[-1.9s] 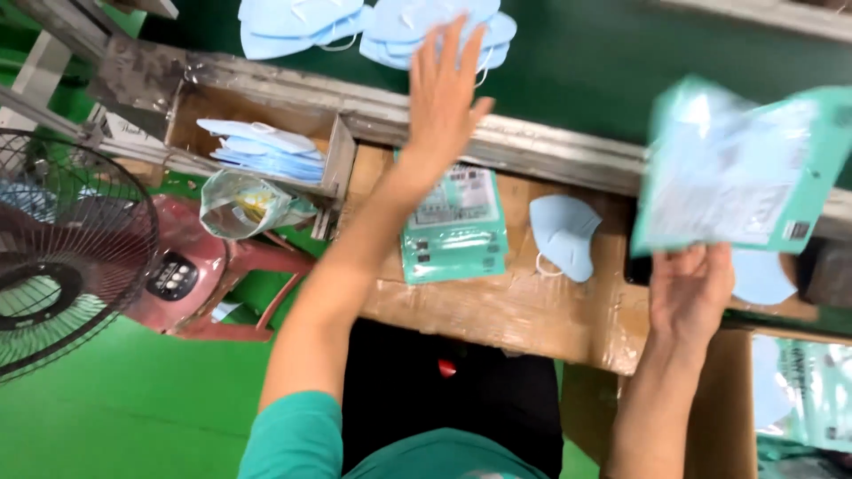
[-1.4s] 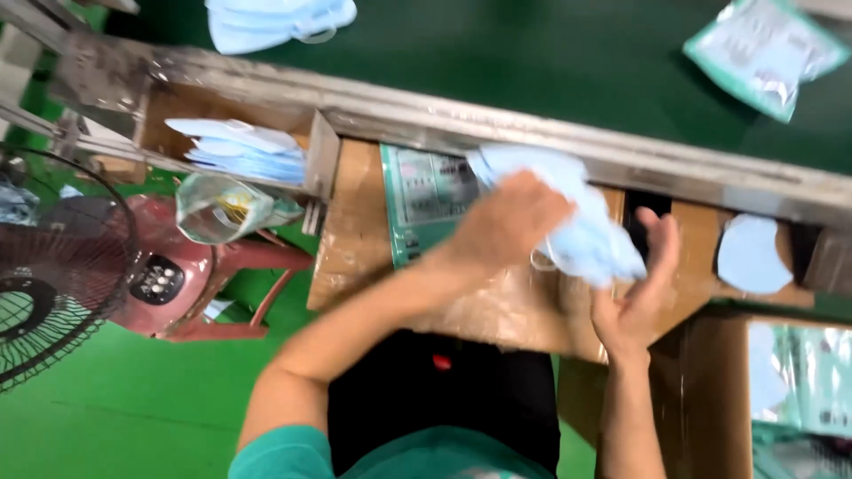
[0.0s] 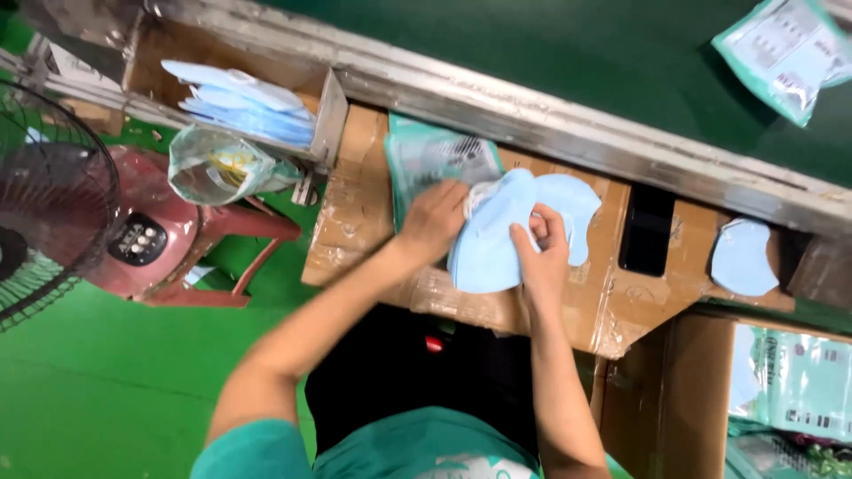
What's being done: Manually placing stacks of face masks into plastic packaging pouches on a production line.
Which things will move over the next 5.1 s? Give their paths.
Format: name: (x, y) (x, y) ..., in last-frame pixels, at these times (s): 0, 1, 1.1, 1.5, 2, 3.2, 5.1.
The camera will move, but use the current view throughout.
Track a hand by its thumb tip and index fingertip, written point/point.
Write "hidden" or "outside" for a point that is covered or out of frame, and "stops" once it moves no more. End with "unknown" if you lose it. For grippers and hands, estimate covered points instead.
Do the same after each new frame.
stack of blue face masks: (493, 234) (512, 246) (516, 247) (533, 231) (521, 224) (512, 301) hidden
teal plastic mask pouch: (439, 166) (469, 177) (476, 176) (491, 191) (509, 215) (504, 297) hidden
stack of blue face masks: outside outside outside outside outside outside (460, 385)
left hand: (463, 214)/(470, 201) (485, 238)/(473, 221) (483, 239)/(472, 218) (495, 262)/(490, 238) (513, 331)/(514, 334) (492, 273)/(491, 267) (540, 322)/(528, 248)
right hand: (516, 226)/(522, 208) (533, 260)/(532, 238) (526, 270)/(517, 253) (544, 264)/(536, 247) (527, 267)/(523, 266) (542, 277)/(542, 270) (521, 324)/(574, 276)

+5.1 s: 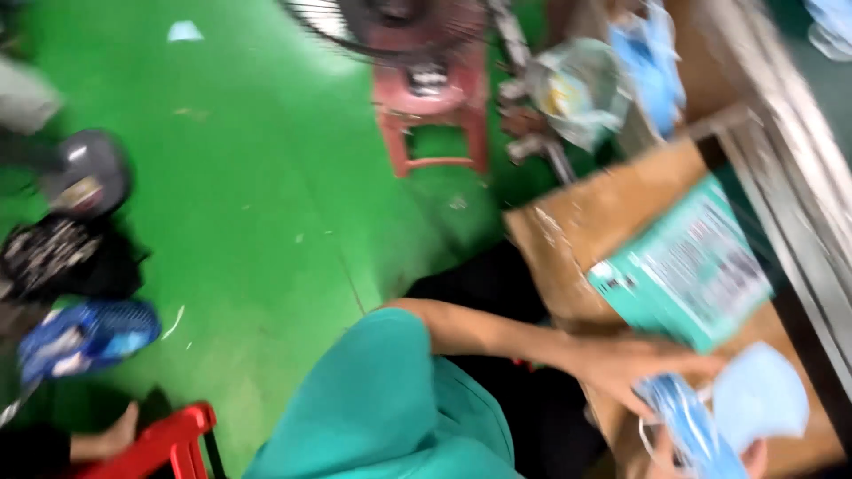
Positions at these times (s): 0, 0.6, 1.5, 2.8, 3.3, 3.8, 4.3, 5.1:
stack of blue face masks: (692, 428) (703, 409) (643, 315) (660, 339) (669, 348) (634, 369) (633, 375) (703, 376)
teal plastic mask pouch: (686, 266) (736, 251) (740, 246) (733, 279) (729, 359) (701, 402) (705, 407) (747, 392)
left hand: (650, 425)/(718, 368) (686, 308)/(715, 309) (698, 314)/(728, 311) (674, 334)/(680, 325) (730, 399)/(774, 385) (698, 347)/(715, 341) (700, 361)/(713, 363) (830, 320)/outside
right hand: (654, 414)/(761, 436) (733, 433)/(750, 427) (715, 357)/(722, 345) (678, 380)/(672, 364) (673, 396)/(700, 399) (755, 441)/(761, 439) (742, 425)/(747, 427) (751, 419)/(759, 410)

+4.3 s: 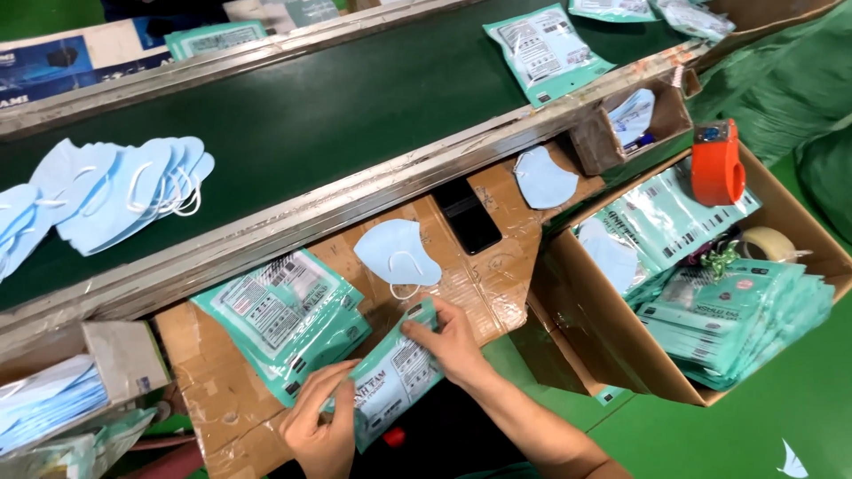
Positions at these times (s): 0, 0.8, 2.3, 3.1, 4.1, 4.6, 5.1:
stack of blue face masks: (393, 378) (389, 309) hidden hidden hidden hidden hidden
teal plastic mask pouch: (386, 373) (401, 294) hidden hidden (345, 88) stops
stack of blue face masks: (136, 193) (136, 193) (377, 354) (348, 312) (356, 347) (328, 303) (345, 364)
teal plastic mask pouch: (280, 317) (280, 317) (280, 317) (245, 310) (295, 323) (291, 307) (328, 366)
left hand: (346, 378)/(347, 368) (296, 300)/(277, 283) (407, 370)/(334, 317) (302, 330)/(297, 313) (321, 368)/(291, 356) (353, 351)/(339, 337) (346, 372)/(327, 343)
right hand: (405, 329)/(407, 324) (410, 301)/(407, 286) (390, 363)/(402, 288) (372, 288)/(368, 268) (372, 323)/(375, 311) (371, 330)/(359, 324) (389, 360)/(383, 330)

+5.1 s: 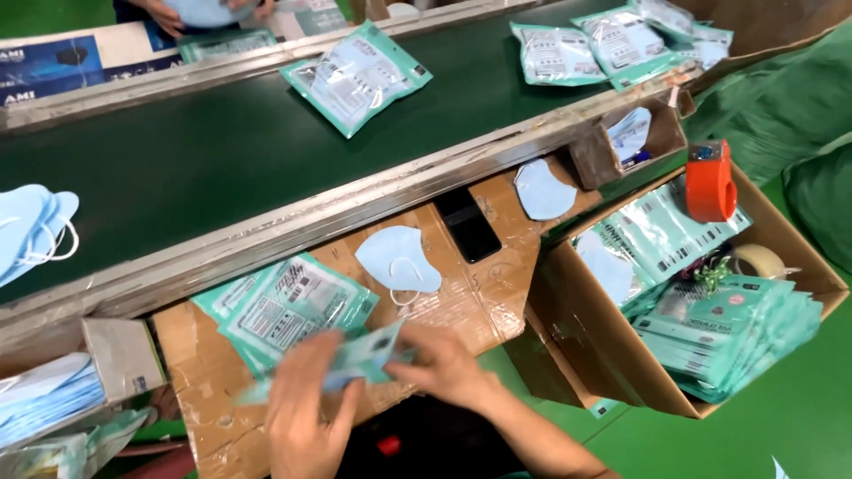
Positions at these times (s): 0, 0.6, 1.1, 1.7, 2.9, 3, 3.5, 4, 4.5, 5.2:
stack of blue face masks: (349, 362) (376, 386) (375, 385) hidden hidden hidden hidden hidden hidden hidden
teal plastic mask pouch: (333, 363) (375, 384) (365, 378) (550, 47) stops
stack of empty teal pouches: (288, 313) (288, 313) (288, 313) (288, 313) (338, 354) (338, 363) (382, 400) (361, 438) (293, 374) (252, 334)
left hand: (349, 370)/(330, 340) (317, 384)/(319, 373) (355, 377)/(350, 369) (211, 376)/(185, 366) (302, 381)/(312, 366) (302, 387)/(312, 370) (336, 437)/(334, 407) (301, 471)/(302, 444) (243, 411)/(232, 396) (207, 357)/(161, 339)
right hand: (390, 360)/(384, 329) (412, 320)/(414, 318) (383, 350)/(388, 347) (343, 273)/(337, 256) (335, 335)/(326, 314) (337, 342)/(329, 321) (346, 170)/(340, 182) outside (214, 297)/(200, 302) (288, 348)/(292, 299)

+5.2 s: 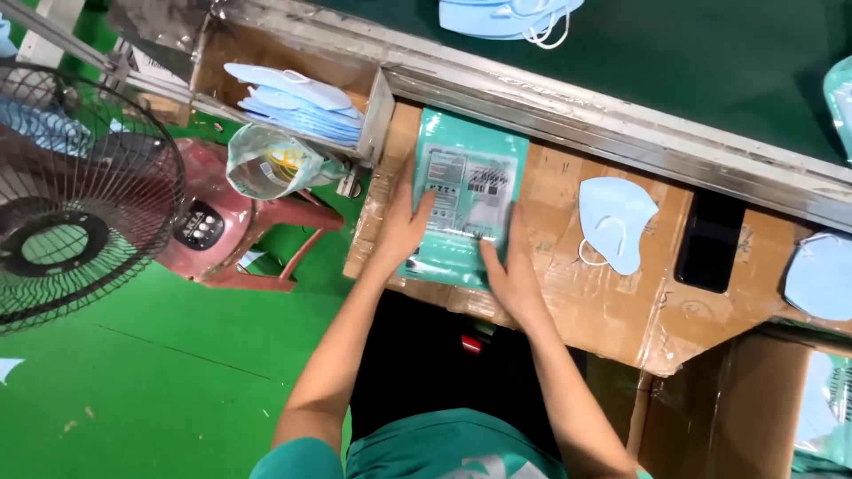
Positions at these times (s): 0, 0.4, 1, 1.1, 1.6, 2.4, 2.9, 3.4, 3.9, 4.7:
stack of blue face masks: (506, 17) (506, 17) (506, 17) (506, 17) (506, 17) (575, 313) (588, 305) (568, 298) (566, 307) (600, 297)
teal plastic mask pouch: hidden hidden hidden hidden (482, 197) (482, 197) (482, 197) (482, 197) (482, 197) (453, 192)
left hand: (429, 194)/(412, 153) (425, 197)/(408, 160) (429, 218)/(404, 176) (384, 214)/(360, 174) (510, 101)/outside (545, 325)/(596, 289) (573, 317)/(599, 285) (559, 316)/(581, 264) (568, 330)/(580, 262) (472, 269)/(480, 257)
right hand: (486, 240)/(519, 202) (480, 257)/(514, 205) (522, 232)/(538, 196) (531, 235)/(543, 202) (531, 247)/(537, 224) (699, 264)/(782, 259) (641, 342)/(729, 283) (590, 350)/(679, 302) (586, 343)/(655, 299) (619, 312)/(626, 297)

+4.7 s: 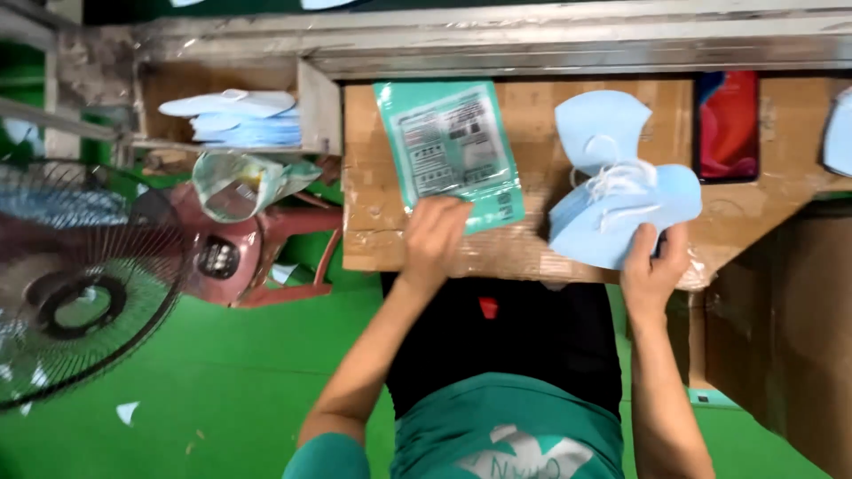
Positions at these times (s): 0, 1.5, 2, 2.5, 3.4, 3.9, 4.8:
stack of blue face masks: (619, 216) (584, 238) (574, 201) (543, 185) (509, 241) (554, 241) hidden
teal plastic mask pouch: (446, 150) hidden hidden (521, 172) (511, 227) (550, 228) outside
right hand: (639, 225)/(644, 208) (572, 212)/(586, 207) (563, 213)/(575, 192) (579, 228)/(592, 202) (568, 213)/(578, 211) (560, 256)/(568, 218) (635, 170)/(690, 108)

